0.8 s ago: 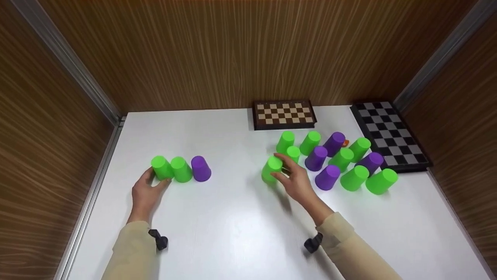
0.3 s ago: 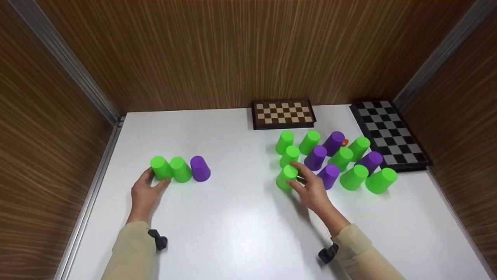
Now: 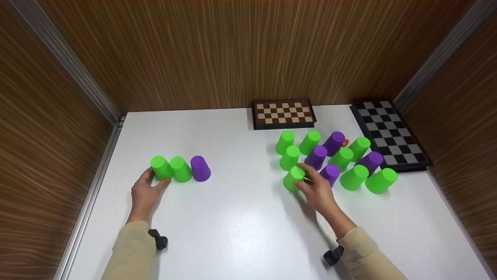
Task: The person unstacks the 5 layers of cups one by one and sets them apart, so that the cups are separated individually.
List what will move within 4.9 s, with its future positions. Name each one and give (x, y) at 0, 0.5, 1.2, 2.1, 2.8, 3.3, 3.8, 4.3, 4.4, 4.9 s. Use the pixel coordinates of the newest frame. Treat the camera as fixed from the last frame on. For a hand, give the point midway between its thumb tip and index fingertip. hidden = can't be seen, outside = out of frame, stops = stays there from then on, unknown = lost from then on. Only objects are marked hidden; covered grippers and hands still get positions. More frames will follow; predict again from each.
purple plastic cup: (200, 169) (200, 169) (200, 169) (200, 169) (208, 164) (252, 144) (260, 143) stops
right hand: (299, 172) (301, 172) (304, 163) (213, 152) (210, 157) (256, 136) (265, 135) (264, 131) (262, 129) (223, 132)

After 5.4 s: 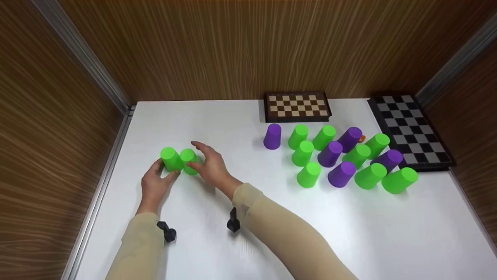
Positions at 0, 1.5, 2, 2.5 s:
green plastic cup: (189, 161) (268, 176) (271, 178) (271, 178)
green plastic cup: (171, 159) (171, 159) (178, 155) (245, 151)
left hand: (175, 162) (176, 163) (183, 158) (248, 153)
right hand: (194, 151) (273, 170) (277, 173) (277, 173)

